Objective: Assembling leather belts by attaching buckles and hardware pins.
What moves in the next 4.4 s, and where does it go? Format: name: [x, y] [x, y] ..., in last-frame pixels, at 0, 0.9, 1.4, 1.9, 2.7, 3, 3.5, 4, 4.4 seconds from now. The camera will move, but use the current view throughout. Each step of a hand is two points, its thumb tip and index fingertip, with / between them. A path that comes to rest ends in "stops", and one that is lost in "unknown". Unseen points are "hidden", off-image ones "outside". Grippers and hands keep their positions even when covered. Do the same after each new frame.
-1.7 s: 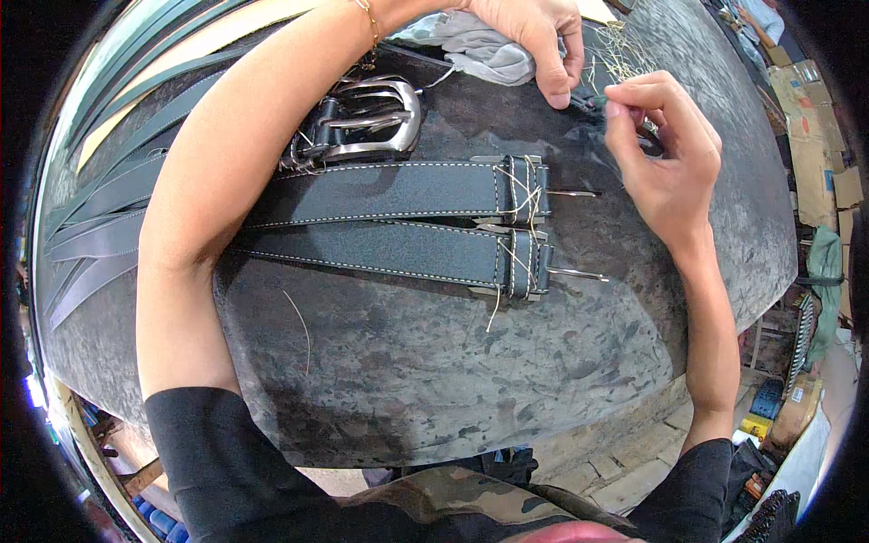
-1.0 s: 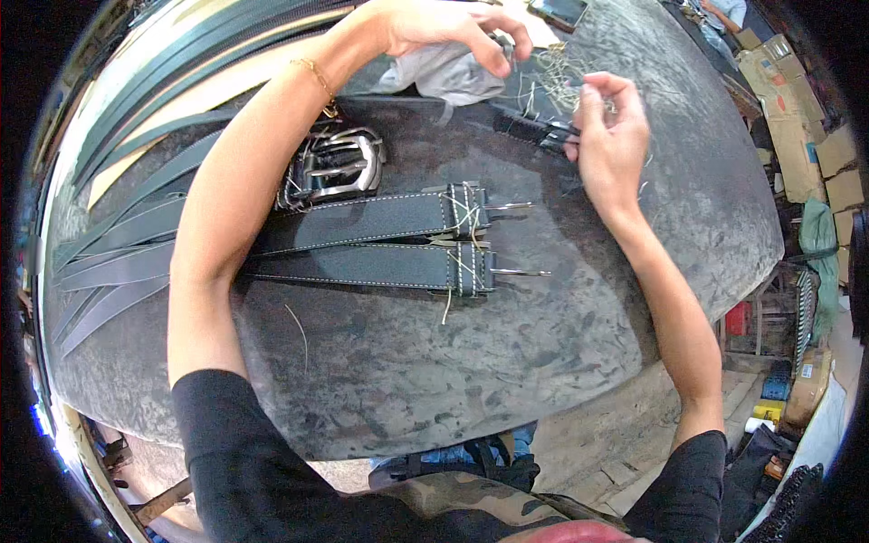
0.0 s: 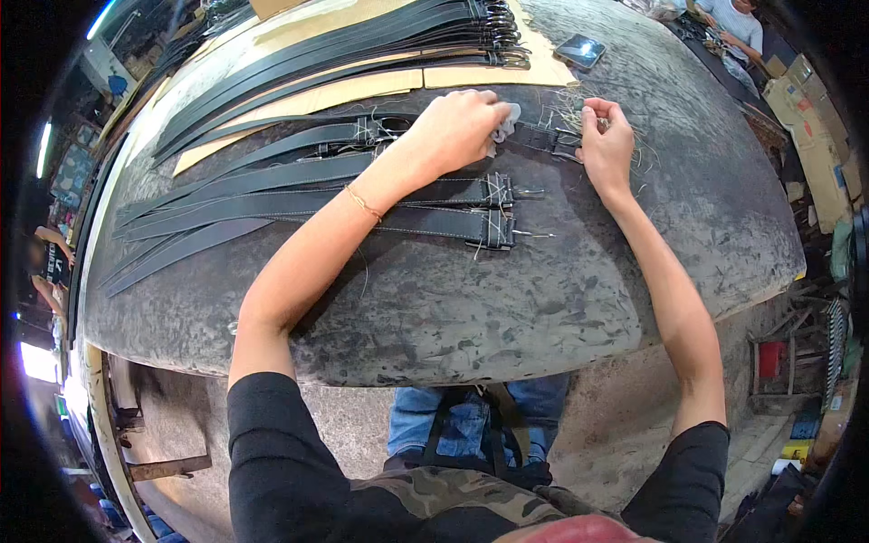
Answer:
grey cloth rag: [504, 122] [506, 131] [506, 131] [505, 130] [501, 141] stops
black leather belt with buckle: [535, 138] [537, 141] [531, 141] [528, 140] [522, 171] stops
small green stick with glowing tip: [582, 107] [549, 116] [539, 124] [537, 125] [548, 124] [538, 146] [537, 152] stops
left hand: [486, 134]/[499, 118] [484, 134]/[500, 114] [487, 140]/[486, 123] [483, 139]/[478, 127] [500, 140]/[491, 147] stops
right hand: [584, 108]/[582, 106] [559, 119]/[554, 108] [548, 125]/[541, 115] [548, 126]/[541, 116] [558, 122]/[553, 114] [547, 143]/[540, 139] [542, 147]/[538, 142] stops

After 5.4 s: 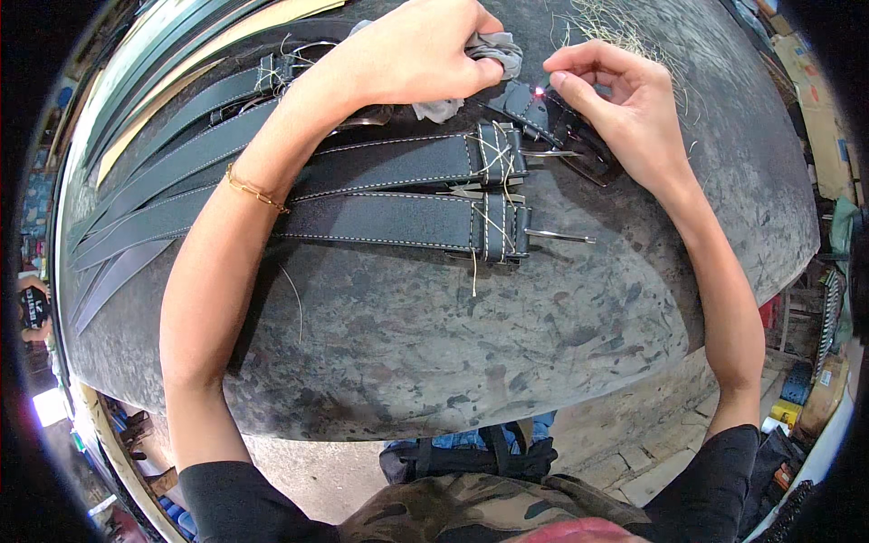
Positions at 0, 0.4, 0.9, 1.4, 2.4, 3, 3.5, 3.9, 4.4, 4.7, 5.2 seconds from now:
grey cloth rag: [486, 57] [483, 57] [487, 56] [498, 42] [519, 100] [458, 73] [463, 74] [491, 99] [484, 99] stops
black leather belt with buckle: [525, 109] [524, 107] [526, 106] [533, 109] [545, 125] [509, 126] stops
small green stick with glowing tip: [545, 84] [544, 78] [549, 77] [582, 48] [669, 28] [662, 21] [649, 20] stops
left hand: [495, 62]/[477, 66] [492, 65]/[472, 70] [498, 63]/[479, 76] [500, 59]/[489, 64] [511, 125]/[518, 94] [478, 81]/[456, 65] [492, 72]/[504, 38] [484, 131]/[489, 105] [476, 121]/[483, 97] [488, 124]/[484, 97] [490, 122]/[485, 87]
right hand: [557, 75]/[547, 63] [560, 73]/[549, 63] [562, 73]/[552, 60] [596, 50]/[586, 40] [675, 30]/[670, 21] [668, 31]/[663, 20] [659, 31]/[653, 23] stops

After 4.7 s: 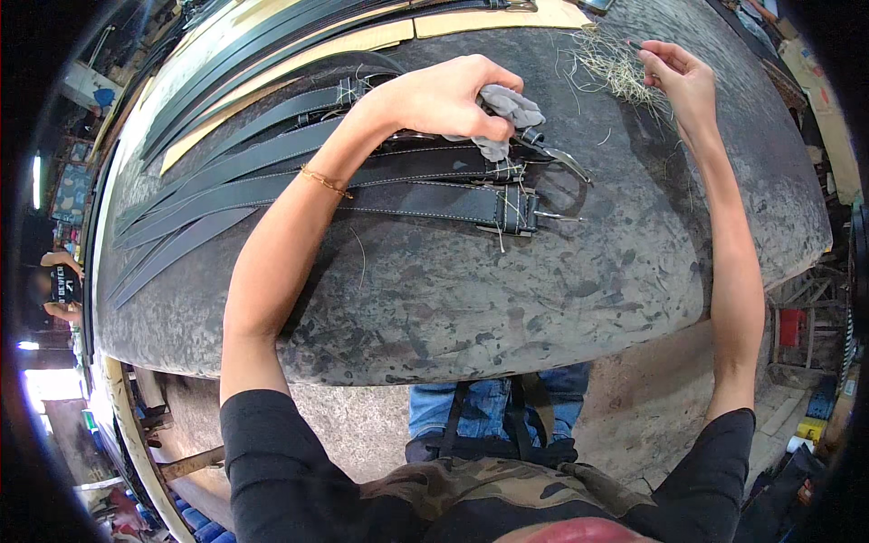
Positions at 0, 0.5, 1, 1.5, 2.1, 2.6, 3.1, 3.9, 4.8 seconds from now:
grey cloth rag: [505, 114] [505, 116] [506, 114] [510, 116] [497, 115] [497, 96] [492, 87] [481, 93] [476, 84]
left hand: [508, 135]/[506, 117] [510, 135]/[507, 110] [510, 129]/[503, 108] [511, 124]/[502, 109] [495, 120]/[502, 118] [494, 144]/[511, 134] [503, 143]/[512, 127] [500, 142]/[495, 136] [511, 116]/[521, 103]
right hand: [643, 53]/[638, 47] [642, 53]/[638, 47] [642, 52]/[639, 46] [642, 52]/[639, 46] [644, 52]/[639, 45] [642, 49]/[638, 41] [640, 49]/[636, 42] [642, 44]/[638, 37] [638, 36]/[634, 31]

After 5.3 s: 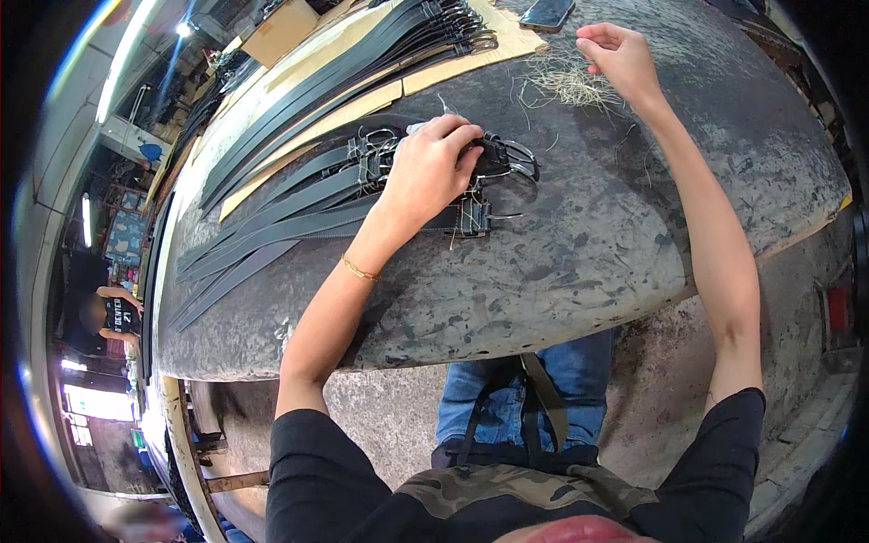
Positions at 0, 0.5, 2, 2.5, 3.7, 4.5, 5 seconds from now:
grey cloth rag: [424, 129] [414, 134] [412, 141] [406, 143] [443, 179] [424, 164] [446, 179]
small green stick with glowing tip: [574, 37] [576, 41] [557, 47] [556, 46] [564, 46] stops
right hand: [580, 40]/[578, 35] [580, 45]/[578, 41] [562, 53]/[559, 49] [562, 51]/[559, 47] [569, 51]/[568, 48] stops

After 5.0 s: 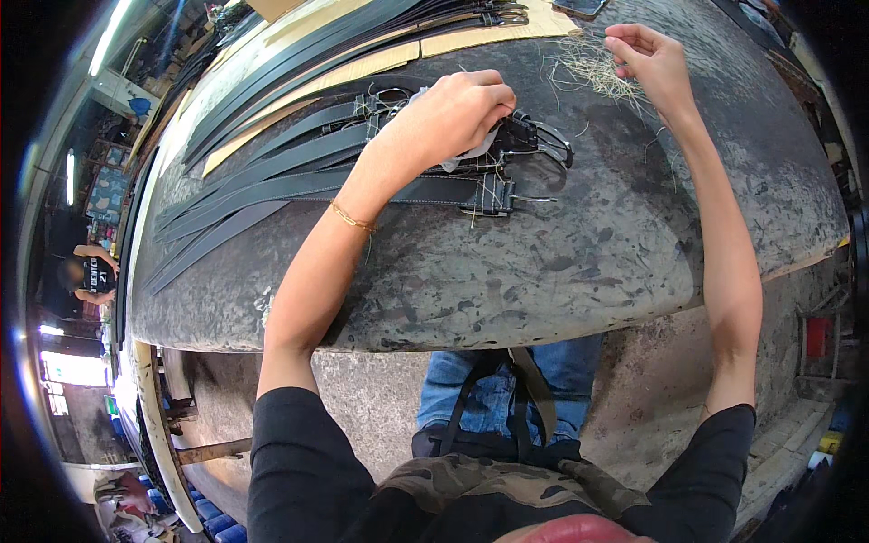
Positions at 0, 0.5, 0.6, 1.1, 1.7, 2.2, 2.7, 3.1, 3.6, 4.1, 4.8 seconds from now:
grey cloth rag: [462, 149] [424, 99] [425, 99] [464, 147] [465, 142] [470, 147] [423, 98] [464, 148] [479, 153] [488, 155] [488, 154]
small green stick with glowing tip: [603, 34] [601, 33] [602, 35] [600, 33] [601, 34] [600, 34] [602, 35] [598, 36] [525, 100] [531, 105] [528, 107]
right hand: [608, 41]/[605, 36] [609, 40]/[605, 36] [609, 41]/[605, 37] [609, 40]/[605, 36] [607, 41]/[605, 37] [608, 41]/[606, 36] [609, 41]/[605, 35] [604, 42]/[600, 38] [535, 92]/[529, 85] [544, 102]/[532, 86] [540, 105]/[527, 90]

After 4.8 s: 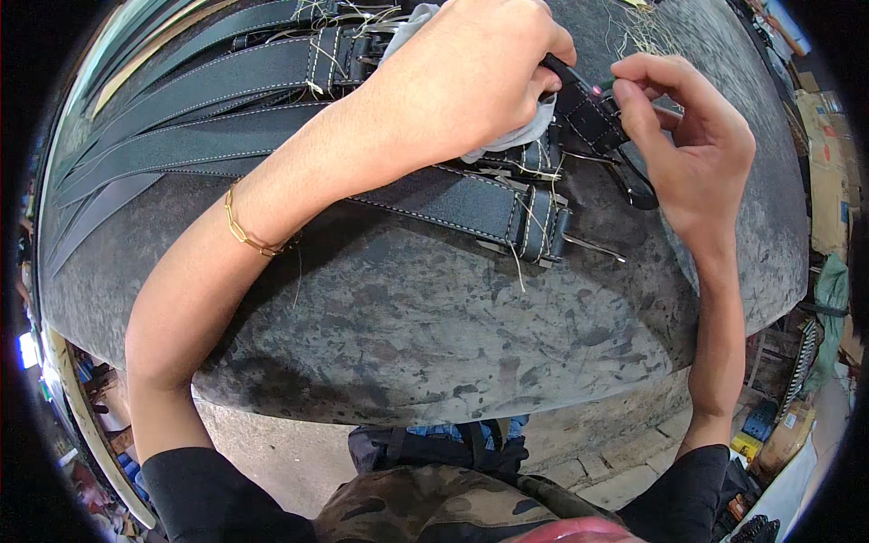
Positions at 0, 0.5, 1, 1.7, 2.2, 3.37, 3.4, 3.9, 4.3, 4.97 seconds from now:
grey cloth rag: [516, 130] [516, 130] [516, 131] [496, 89] [573, 89] [551, 81] [548, 78] [550, 56] outside [389, 5]
black leather belt with buckle: [584, 111] [584, 111] [584, 111] [570, 111] [578, 123] [549, 75] [547, 73] [541, 69] [541, 69] [559, 92]
small green stick with glowing tip: [604, 87] [603, 87] [604, 89] [621, 71] [648, 60] [702, 333] [702, 333] [708, 322] [740, 348] [714, 123]
right hand: [624, 93]/[615, 63] [624, 91]/[614, 64] [624, 91]/[614, 63] [636, 79]/[635, 60] [667, 68]/[659, 58] [708, 348]/[716, 345] [707, 347]/[714, 343] [713, 328]/[714, 338] [739, 360]/[744, 341] [727, 141]/[714, 123]

